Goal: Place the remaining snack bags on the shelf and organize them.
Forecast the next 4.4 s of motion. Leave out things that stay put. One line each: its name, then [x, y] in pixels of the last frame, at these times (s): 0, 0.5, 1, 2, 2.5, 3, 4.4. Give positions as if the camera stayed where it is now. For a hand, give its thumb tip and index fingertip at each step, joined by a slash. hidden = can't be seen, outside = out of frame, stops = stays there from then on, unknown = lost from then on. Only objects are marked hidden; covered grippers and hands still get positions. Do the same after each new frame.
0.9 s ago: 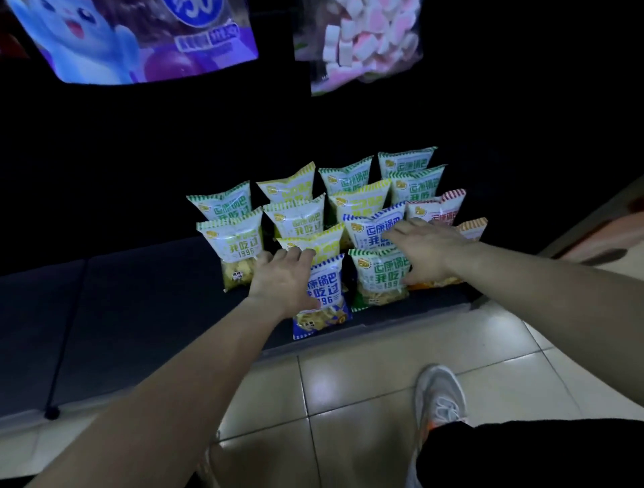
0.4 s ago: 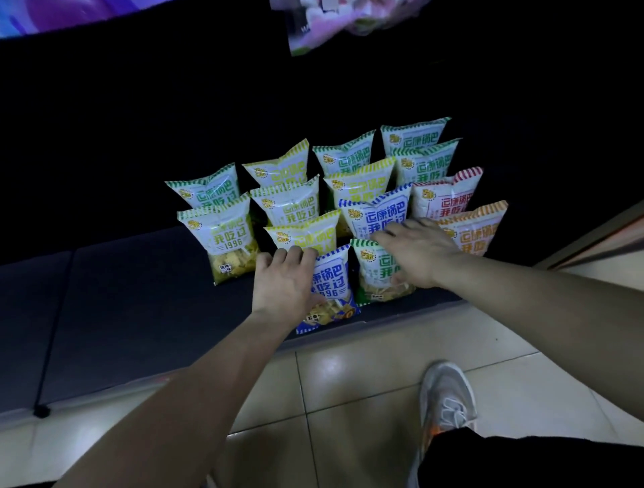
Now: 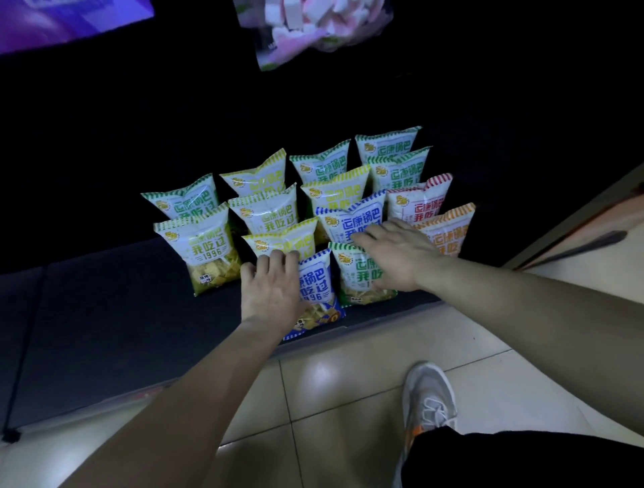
left hand: [314, 301]/[292, 254] [376, 277]/[363, 226] [376, 272]/[358, 232] [294, 247]/[283, 224] [288, 246]/[274, 224] [202, 245]/[191, 203] [196, 250]/[173, 197]
right hand: [367, 282]/[351, 232] [420, 260]/[416, 210] [428, 257]/[418, 219] [341, 226]/[336, 200] [344, 219]/[342, 198] [261, 214]/[252, 176] [211, 237]/[212, 202]

